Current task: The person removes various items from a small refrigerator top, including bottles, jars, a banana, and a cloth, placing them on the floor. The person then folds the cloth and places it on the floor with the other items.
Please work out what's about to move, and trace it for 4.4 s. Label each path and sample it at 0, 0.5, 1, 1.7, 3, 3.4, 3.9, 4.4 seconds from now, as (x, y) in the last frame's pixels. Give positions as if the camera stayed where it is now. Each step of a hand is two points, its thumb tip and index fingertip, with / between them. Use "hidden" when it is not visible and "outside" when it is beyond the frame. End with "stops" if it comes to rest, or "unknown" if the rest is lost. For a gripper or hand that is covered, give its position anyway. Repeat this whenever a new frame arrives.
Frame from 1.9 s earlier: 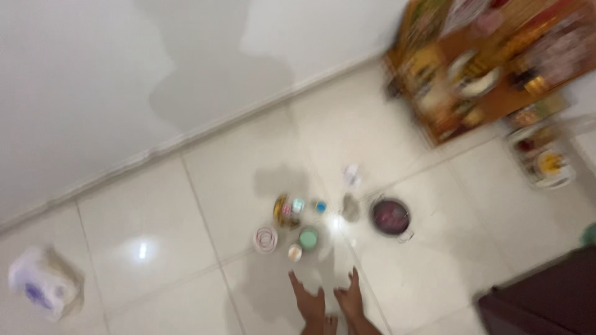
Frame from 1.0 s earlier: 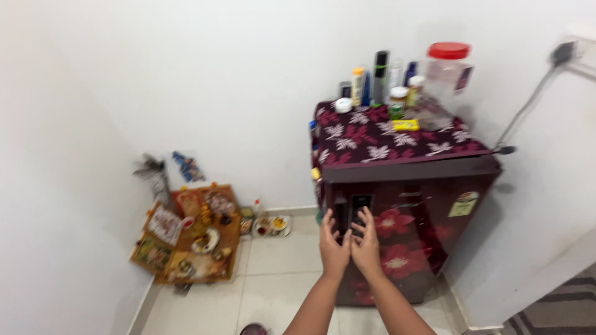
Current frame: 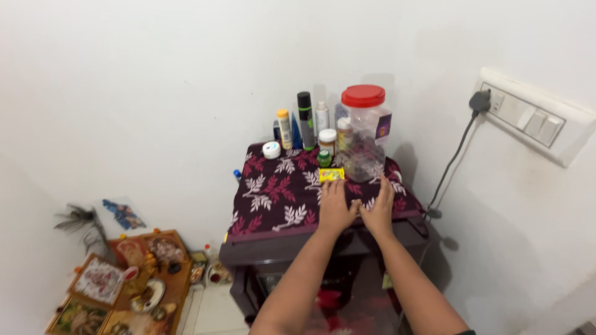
large clear jar with red lid: (363, 132) (369, 132) (370, 128) (327, 173) outside outside outside outside
yellow packet: (332, 174) (343, 179) (338, 180) (278, 247) outside outside outside outside
left hand: (356, 202)/(341, 182) (345, 187)/(337, 170) (342, 186)/(330, 177) (277, 250)/(270, 249) outside outside outside outside
right hand: (357, 202)/(383, 176) (364, 142)/(413, 120) (364, 144)/(411, 115) (328, 198)/(379, 166) outside outside outside outside

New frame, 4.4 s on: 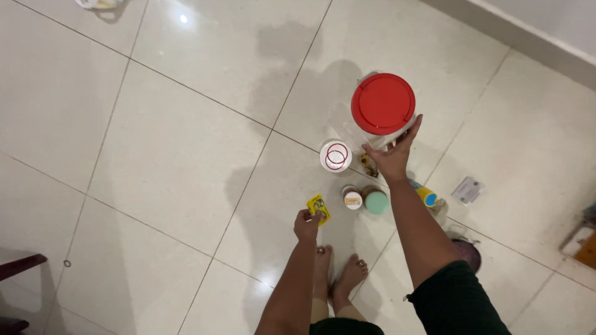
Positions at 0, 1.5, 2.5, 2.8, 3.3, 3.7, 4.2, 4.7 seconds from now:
large clear jar with red lid: (377, 110) (356, 88) stops
yellow packet: (319, 208) (330, 173) stops
left hand: (322, 211)/(313, 212) outside unknown
right hand: (365, 147)/(421, 117) outside unknown

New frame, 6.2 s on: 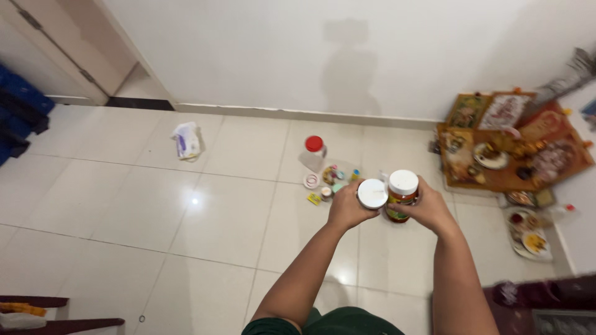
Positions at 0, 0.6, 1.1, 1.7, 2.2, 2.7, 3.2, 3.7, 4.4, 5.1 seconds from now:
short jar with white lid: (372, 195) (288, 160) (280, 159) (282, 175) (286, 193) (282, 196) stops
yellow-labelled jar with white lid: (401, 195) (325, 156) (314, 153) (303, 179) (299, 191) (294, 192) stops
left hand: (380, 211)/(368, 185) (298, 165)/(283, 154) (287, 160)/(275, 149) (284, 171)/(279, 163) (282, 190)/(284, 182) (289, 183)/(283, 172) (301, 158)/(295, 139) (356, 157)/(364, 133) outside outside
right hand: (389, 208)/(404, 180) (314, 159)/(325, 138) (303, 145)/(315, 128) (294, 163)/(300, 155) (292, 176)/(296, 169) (292, 177)/(297, 166) (302, 153)/(317, 139) (359, 160)/(382, 160) outside outside

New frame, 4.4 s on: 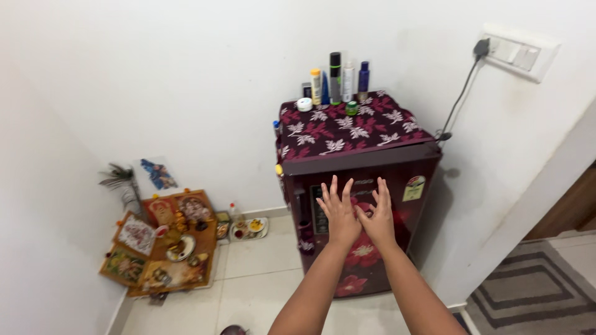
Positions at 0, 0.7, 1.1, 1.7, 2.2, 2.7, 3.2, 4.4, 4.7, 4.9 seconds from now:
small green jar: (352, 108) (352, 108) (352, 108) (353, 94) (356, 96) (347, 114) (322, 140) outside outside outside
dark blue bottle: (363, 81) (363, 81) (363, 81) (363, 81) (367, 87) (360, 102) (331, 119) outside outside outside
left hand: (356, 208)/(350, 180) (363, 145)/(353, 123) (354, 125)/(339, 111) (359, 114)/(346, 106) (360, 113)/(346, 102) (352, 122)/(340, 118) (332, 144)/(312, 143) outside outside outside
right hand: (355, 209)/(380, 178) (368, 148)/(377, 129) (364, 130)/(373, 121) (358, 104)/(373, 92) (359, 104)/(370, 97) (353, 120)/(366, 106) (328, 133)/(325, 123) outside outside outside

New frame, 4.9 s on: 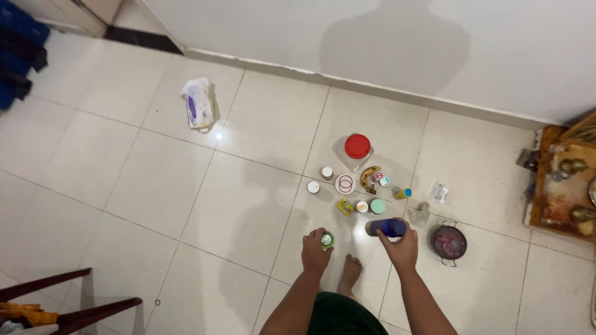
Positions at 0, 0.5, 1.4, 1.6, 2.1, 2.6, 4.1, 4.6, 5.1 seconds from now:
small green jar: (326, 240) (322, 208) (326, 187) (326, 194) stops
dark blue bottle: (386, 228) (353, 183) (337, 165) stops
left hand: (332, 250)/(326, 232) (324, 212)/(322, 200) (326, 193)/(326, 182) (331, 194)/(327, 180) (371, 204)/(371, 174) outside outside outside outside
right hand: (378, 233)/(394, 221) (346, 182)/(357, 174) (340, 170)/(346, 158) (345, 193)/(354, 183) (370, 202)/(397, 192) outside outside outside outside

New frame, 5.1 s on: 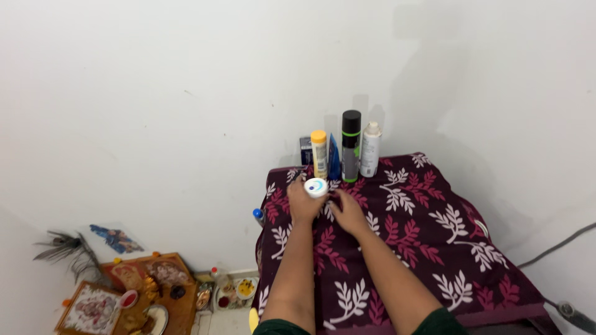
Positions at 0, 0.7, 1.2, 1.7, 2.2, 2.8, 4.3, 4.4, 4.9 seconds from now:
white cream tub: (316, 188) (325, 269) outside outside outside outside outside outside hidden
left hand: (327, 196)/(300, 177) (285, 246)/(307, 239) outside outside outside outside outside outside outside
right hand: (331, 205)/(337, 189) (332, 237)/(321, 234) outside outside outside outside outside outside outside

